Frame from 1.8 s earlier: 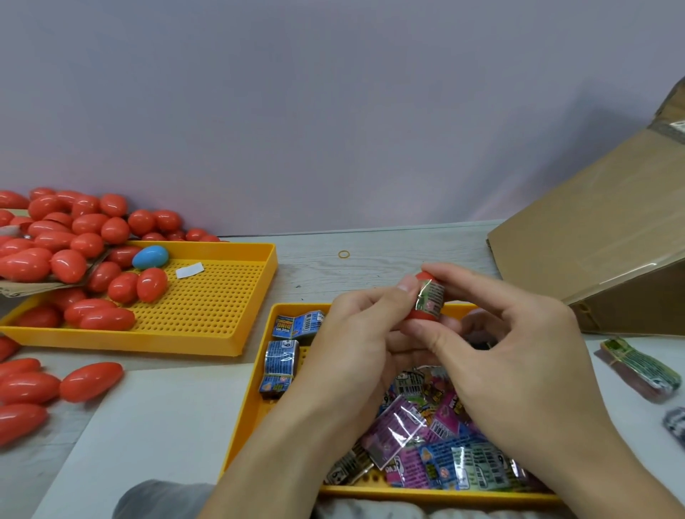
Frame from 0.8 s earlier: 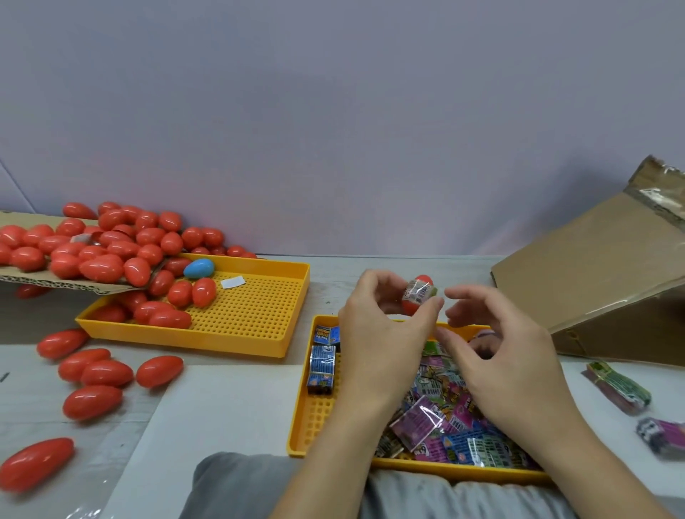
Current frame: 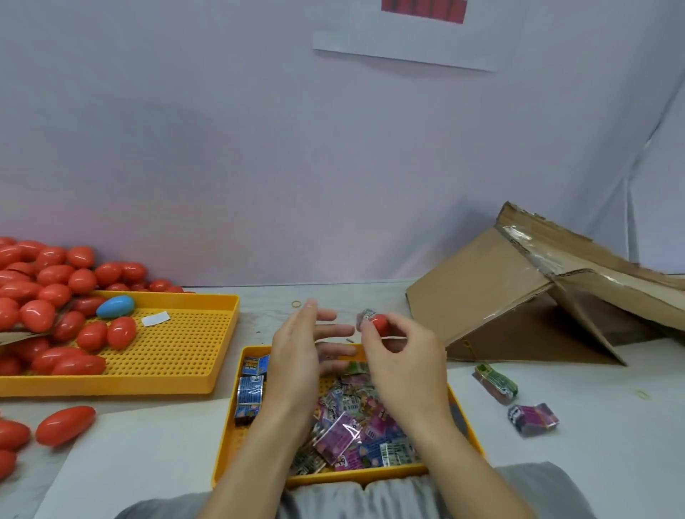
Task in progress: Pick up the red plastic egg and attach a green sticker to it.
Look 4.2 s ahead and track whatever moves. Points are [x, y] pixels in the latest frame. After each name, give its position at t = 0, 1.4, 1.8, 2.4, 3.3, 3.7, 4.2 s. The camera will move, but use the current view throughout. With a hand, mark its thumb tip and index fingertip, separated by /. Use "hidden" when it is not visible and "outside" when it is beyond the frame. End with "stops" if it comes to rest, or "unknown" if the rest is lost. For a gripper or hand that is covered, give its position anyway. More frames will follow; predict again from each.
red plastic egg: [121, 332] [121, 332] [121, 332] [184, 287] [305, 337] [320, 340] [331, 336]
left hand: [310, 300]/[338, 317] [225, 307]/[225, 312] unknown
right hand: [363, 318]/[363, 337] [349, 370]/[338, 386] [346, 381]/[332, 390] [344, 371]/[331, 381] [325, 363]/[317, 357] [315, 368]/[315, 323] [325, 353]/[318, 310]

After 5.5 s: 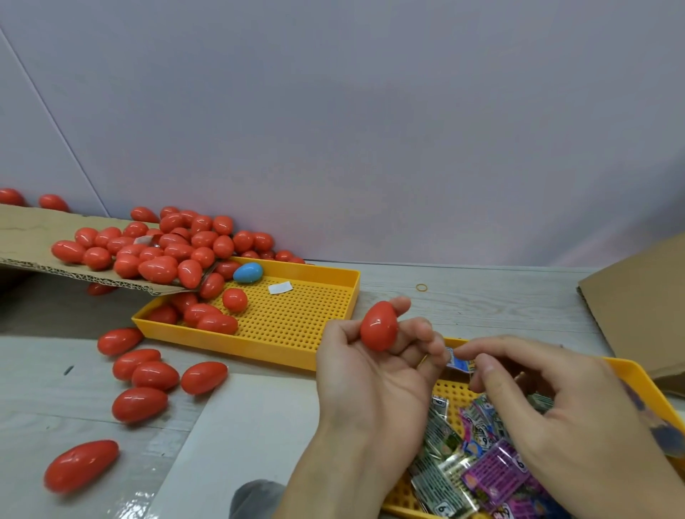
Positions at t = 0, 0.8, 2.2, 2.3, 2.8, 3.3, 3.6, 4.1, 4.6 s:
red plastic egg: [379, 326] [398, 311] [385, 315] [413, 331] [453, 354] [451, 351] [437, 344] [445, 349] [434, 345]
green printed sleeve label: hidden hidden [480, 337] [491, 327] [502, 338] [502, 340] [489, 341] [499, 337] [484, 338]
left hand: [381, 318]/[417, 302] [411, 302]/[396, 293] [413, 320]/[405, 305] [461, 317]/[445, 309] [518, 349]/[487, 369] [510, 338]/[492, 367] [482, 321]/[479, 354] [501, 325]/[496, 357] [477, 327]/[482, 347]
right hand: [489, 362]/[453, 365] [420, 435]/[412, 415] [507, 326]/[492, 330] [520, 322]/[490, 326] [531, 316]/[487, 311] [526, 338]/[493, 322] [504, 332]/[477, 335] [520, 333]/[486, 323] [523, 344]/[472, 336]

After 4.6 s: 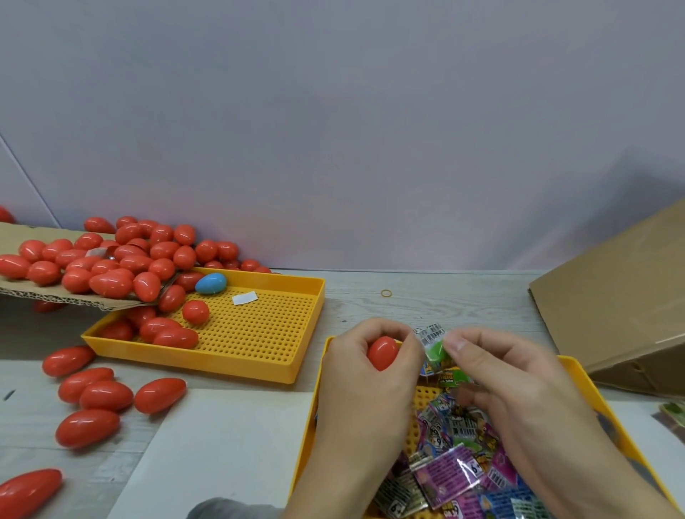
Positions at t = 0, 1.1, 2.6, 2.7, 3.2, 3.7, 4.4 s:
red plastic egg: [383, 352] [386, 354] [432, 345] [435, 347] [420, 342] [431, 345] [433, 351]
green printed sleeve label: [432, 342] [443, 353] [462, 326] [460, 328] [443, 332] [449, 340] [452, 342]
left hand: [428, 332]/[432, 351] [446, 339]/[444, 352] [451, 340]/[440, 332] [453, 343]/[441, 333] [443, 340]/[426, 324] [455, 362]/[434, 324] [458, 364]/[439, 328]
right hand: [459, 349]/[424, 341] [445, 330]/[429, 332] [474, 330]/[468, 304] [472, 331]/[466, 304] [453, 348]/[446, 321] [465, 329]/[451, 314] [465, 338]/[447, 319]

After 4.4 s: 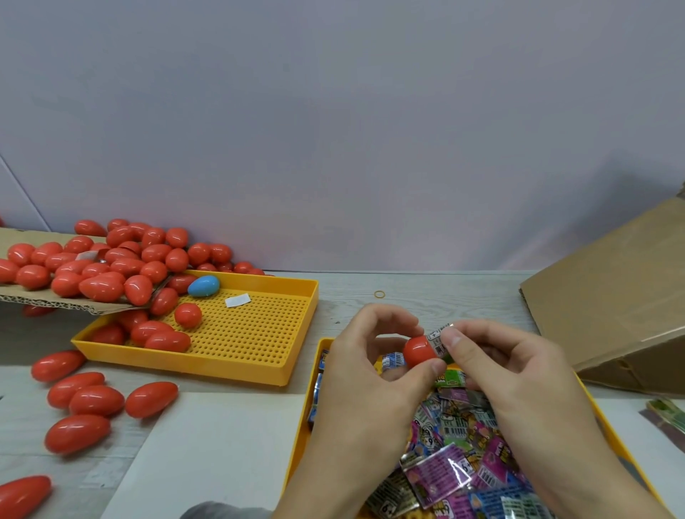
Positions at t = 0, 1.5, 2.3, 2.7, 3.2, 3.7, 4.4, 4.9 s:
green printed sleeve label: [442, 342] [425, 335] [420, 335] [426, 344] [409, 336] [410, 342] [418, 353] [414, 342]
left hand: [448, 364]/[429, 328] [434, 351]/[424, 332] [440, 340]/[435, 325] [420, 325]/[455, 342] [433, 332]/[444, 359] [437, 332]/[443, 359] [411, 326]/[438, 348] [394, 320]/[434, 343]
right hand: [454, 338]/[436, 320] [402, 381]/[418, 331] [411, 381]/[409, 322] [399, 379]/[403, 328] [406, 384]/[405, 328] [409, 382]/[407, 324] [404, 386]/[396, 321] [402, 381]/[402, 321]

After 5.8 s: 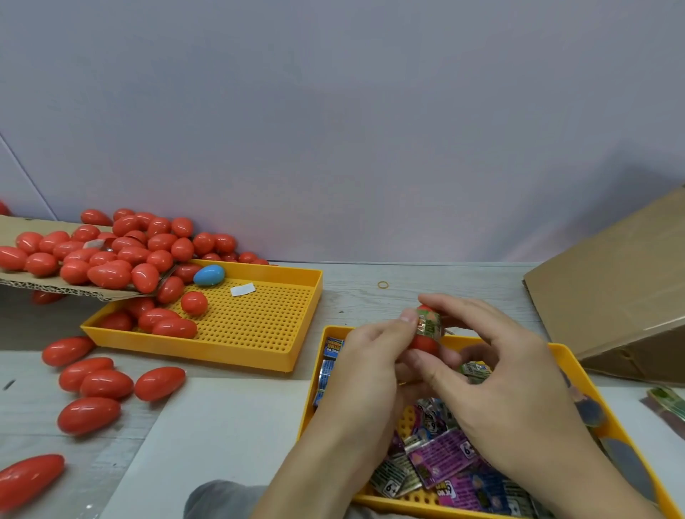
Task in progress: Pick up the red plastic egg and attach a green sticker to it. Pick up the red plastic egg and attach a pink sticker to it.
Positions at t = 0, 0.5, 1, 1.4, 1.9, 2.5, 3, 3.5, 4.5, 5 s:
red plastic egg: [426, 331] [429, 330] [434, 324] [423, 317] [432, 321] [438, 323] [427, 323] [554, 260] hidden hidden
green printed sleeve label: [428, 324] [430, 324] [436, 317] [420, 317] [423, 317] [437, 322] [426, 322] [549, 244] hidden hidden
red plastic egg: [194, 303] [194, 303] [194, 303] [194, 303] [194, 303] [194, 303] [194, 303] [194, 303] [194, 303] [237, 307]
left hand: [413, 309]/[447, 328] [416, 310]/[449, 328] [452, 316]/[430, 317] [450, 327]/[413, 310] [439, 321]/[424, 319] [431, 325]/[455, 324] [442, 331]/[418, 326] [413, 304]/[424, 316] [384, 320]/[403, 317] [206, 261]/[194, 256]
right hand: [408, 356]/[410, 295] [409, 356]/[417, 306] [424, 345]/[425, 296] [425, 344]/[416, 302] [410, 349]/[421, 298] [428, 346]/[418, 286] [414, 349]/[415, 308] [570, 239]/[566, 241] [398, 367]/[396, 394] [381, 377]/[383, 401]

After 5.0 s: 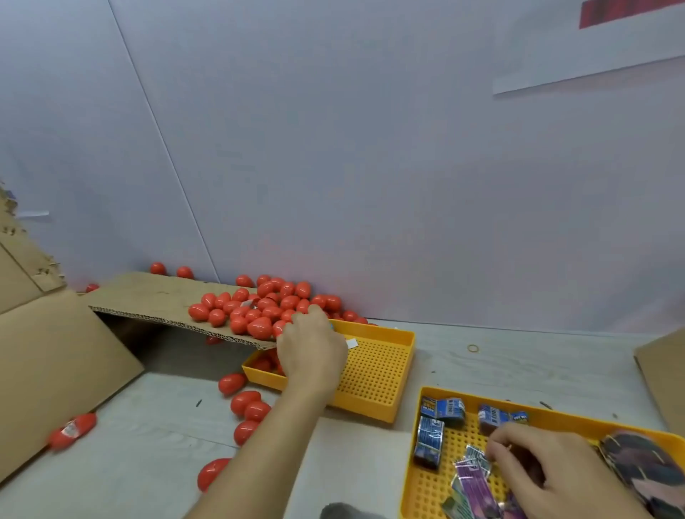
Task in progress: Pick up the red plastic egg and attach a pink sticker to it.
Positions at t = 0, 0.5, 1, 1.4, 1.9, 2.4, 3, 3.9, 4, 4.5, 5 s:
red plastic egg: [349, 362] [393, 372] [449, 385] [447, 370] [461, 372] [486, 369] [478, 368] [469, 363] [468, 363] [443, 349] [458, 371]
pink and blue sleeve label: [476, 489] [476, 489] [476, 489] [476, 489] [479, 479] hidden hidden [483, 483] [482, 482] [496, 420] [524, 400]
left hand: [328, 323]/[318, 319] [332, 327]/[333, 319] [439, 364]/[462, 359] [443, 350]/[462, 340] [456, 353]/[474, 347] [514, 368]/[498, 354] [529, 377]/[482, 351] [468, 357]/[500, 353] [467, 355]/[500, 353] [437, 340]/[452, 338] [464, 357]/[477, 355]
right hand: [475, 439]/[477, 462] [475, 441]/[480, 467] [472, 476]/[479, 487] [446, 485]/[453, 457] [466, 504]/[448, 460] [473, 495]/[452, 462] [468, 485]/[458, 472] [458, 496]/[455, 477] [458, 484]/[453, 452] [494, 413]/[487, 406] [534, 397]/[511, 411]

